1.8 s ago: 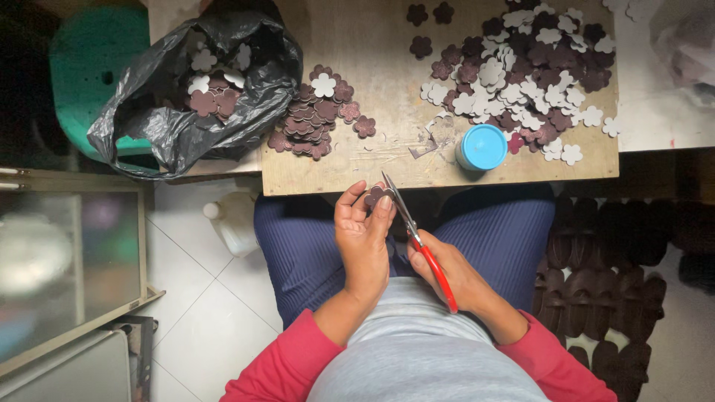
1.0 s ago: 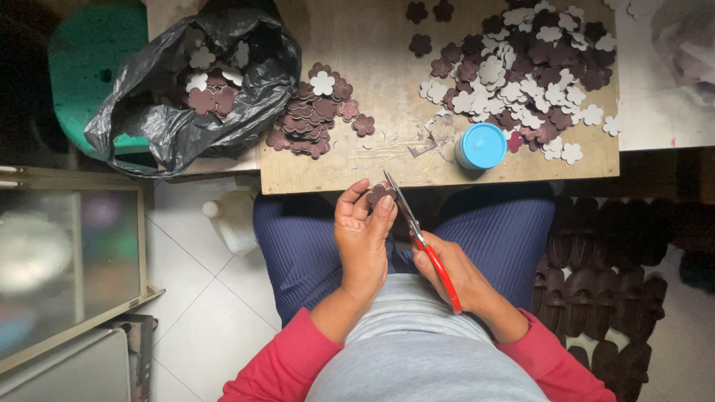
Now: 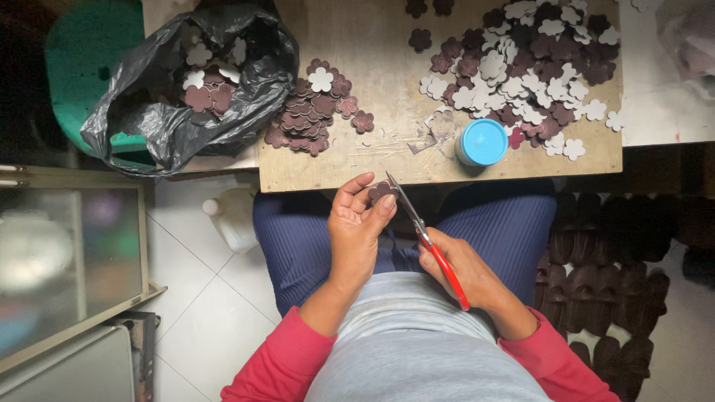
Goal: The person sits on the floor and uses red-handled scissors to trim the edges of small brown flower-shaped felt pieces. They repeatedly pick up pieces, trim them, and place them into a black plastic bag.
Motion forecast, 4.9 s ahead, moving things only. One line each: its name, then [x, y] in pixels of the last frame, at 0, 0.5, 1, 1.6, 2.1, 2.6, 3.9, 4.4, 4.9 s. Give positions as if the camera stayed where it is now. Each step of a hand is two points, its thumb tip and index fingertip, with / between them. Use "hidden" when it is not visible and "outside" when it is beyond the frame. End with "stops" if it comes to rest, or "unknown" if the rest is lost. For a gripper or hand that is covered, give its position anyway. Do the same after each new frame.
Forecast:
brown felt flower piece: [381, 193] [381, 194] [375, 201] [366, 189] [374, 195] [381, 199] [377, 203] [376, 199] [378, 196]
left hand: [390, 201]/[373, 176] [389, 201]/[372, 173] [380, 207]/[370, 172] [368, 190]/[357, 166] [370, 192]/[362, 183] [381, 198]/[374, 188] [376, 202]/[370, 190] [374, 198]/[364, 185] [384, 197]/[367, 181]
right hand: [419, 256]/[426, 254] [423, 257]/[432, 258] [427, 262]/[446, 262] [430, 248]/[420, 256] [423, 247]/[421, 258] [416, 256]/[424, 256] [429, 253]/[440, 254] [425, 254]/[437, 257] [416, 254]/[422, 256]

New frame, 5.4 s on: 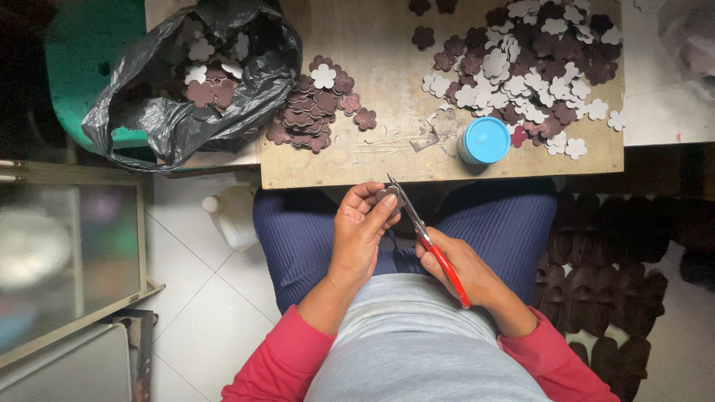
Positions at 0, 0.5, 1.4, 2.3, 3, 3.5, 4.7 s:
brown felt flower piece: [389, 200] [393, 205] [391, 205] [386, 207] [372, 192] [378, 198] [378, 200]
left hand: [389, 200]/[382, 187] [396, 205]/[388, 193] [393, 206]/[386, 190] [390, 211]/[382, 188] [371, 195]/[359, 182] [379, 201]/[364, 179] [382, 201]/[370, 180]

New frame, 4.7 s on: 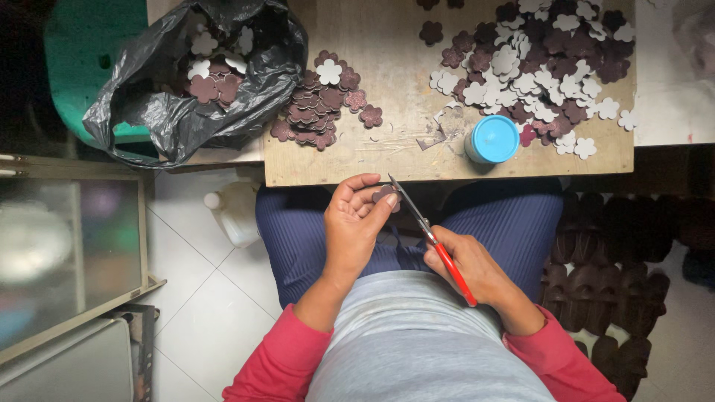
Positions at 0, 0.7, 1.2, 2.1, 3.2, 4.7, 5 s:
red-handled scissors: [431, 237] [434, 234] [430, 237] [432, 235] [431, 234] [424, 162] [410, 137]
brown felt flower piece: [385, 198] [379, 193] [368, 188] [379, 194] [390, 203] [370, 177] [357, 183]
left hand: [390, 198]/[377, 177] [380, 194]/[364, 171] [376, 193]/[355, 160] [385, 200]/[362, 161] [396, 209]/[375, 162] [370, 185]/[359, 157] [357, 187]/[343, 159]
right hand: [426, 255]/[436, 254] [425, 253]/[434, 251] [420, 260]/[441, 247] [419, 259]/[434, 236] [413, 260]/[443, 228] [414, 181]/[443, 180] [398, 159]/[423, 157]

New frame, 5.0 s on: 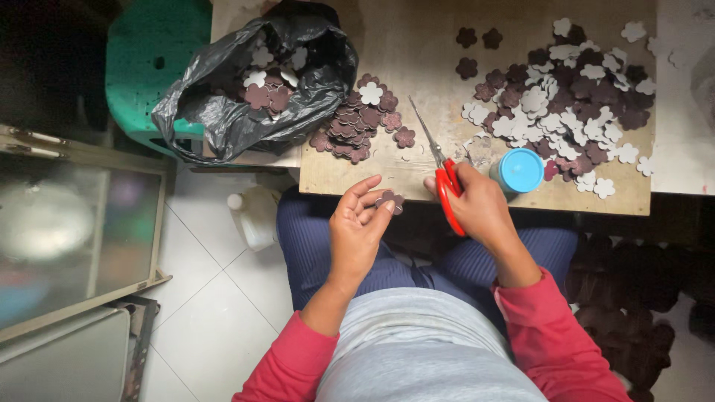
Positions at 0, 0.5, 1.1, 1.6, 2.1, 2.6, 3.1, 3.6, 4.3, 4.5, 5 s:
red-handled scissors: [441, 164] [432, 234] [432, 238] [435, 242] [437, 246] [438, 249] [451, 216] [444, 144] [443, 131] stops
brown felt flower piece: [390, 202] [389, 204] [391, 211] [391, 213] [390, 217] [388, 220] [385, 203] [384, 197] [378, 198] [375, 195] [355, 195]
left hand: [390, 205]/[378, 179] [394, 207]/[387, 182] [395, 216]/[390, 194] [399, 219]/[390, 189] [397, 223]/[387, 184] [396, 226]/[386, 182] [382, 205]/[372, 173] [372, 209]/[366, 170] [372, 197]/[361, 169] [373, 195]/[362, 167] [354, 194]/[336, 165]
right hand: [429, 184]/[451, 184] [416, 262]/[440, 227] [414, 266]/[445, 236] [418, 270]/[449, 238] [422, 274]/[451, 243] [425, 276]/[455, 248] [436, 233]/[461, 236] [438, 161]/[469, 162] [415, 220]/[402, 187] [402, 215]/[402, 182] [368, 193]/[371, 159]

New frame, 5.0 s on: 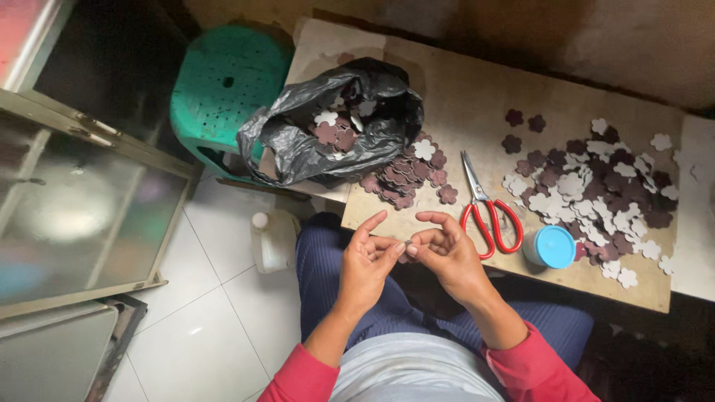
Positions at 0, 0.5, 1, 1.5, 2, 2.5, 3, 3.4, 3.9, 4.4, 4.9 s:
brown felt flower piece: [404, 249] [336, 134] hidden hidden hidden hidden hidden hidden hidden hidden hidden
brown felt flower piece: hidden hidden hidden hidden hidden hidden hidden [450, 232] [445, 272] [444, 281] [445, 283]
small pile of brown felt flowers: [403, 174] [403, 174] [403, 174] [394, 176] [417, 212] [414, 206] [420, 212] [428, 212] stops
left hand: [400, 247]/[385, 215] [324, 132]/[307, 111] [389, 208]/[383, 187] [393, 239]/[389, 223] [398, 235]/[390, 215] [421, 242]/[408, 213] [415, 232]/[407, 205] [418, 227]/[410, 210] [441, 271]/[443, 265] [437, 276]/[438, 272] [432, 277]/[431, 259]
right hand: [414, 249]/[419, 216] [467, 186]/[475, 168] [437, 194]/[443, 171] [391, 193]/[396, 146] [447, 223]/[459, 186] [419, 222]/[436, 177] [435, 217]/[449, 179] [454, 229]/[462, 195] [458, 281]/[468, 236] [497, 268]/[485, 241] [454, 284]/[459, 250]

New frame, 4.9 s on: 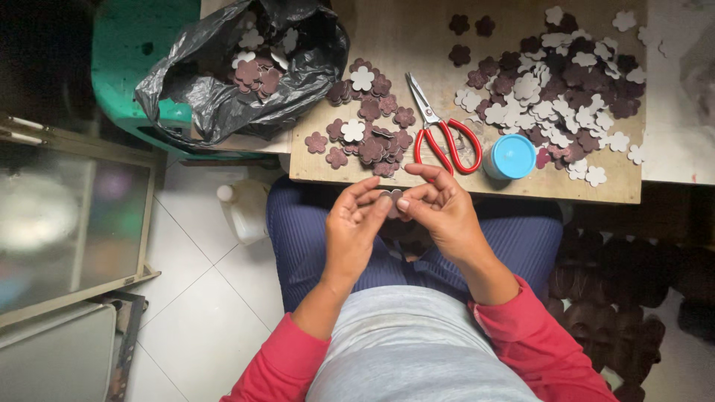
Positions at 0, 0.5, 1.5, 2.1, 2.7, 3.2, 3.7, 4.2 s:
brown felt flower piece: hidden hidden hidden [394, 172] [406, 189] [408, 191] [405, 195] [397, 190]
left hand: [379, 200]/[377, 182] [385, 207]/[382, 197] [334, 122]/[322, 100] [383, 175]/[382, 163] [403, 197]/[399, 182] [384, 190]/[398, 183] [406, 204]/[399, 186] [396, 196]/[390, 186]
right hand: [405, 202]/[408, 168] [394, 210]/[399, 174] [369, 154]/[368, 111] [406, 176]/[412, 144] [434, 173]/[432, 144] [418, 190]/[430, 153] [429, 181]/[428, 152] [422, 216]/[421, 190]

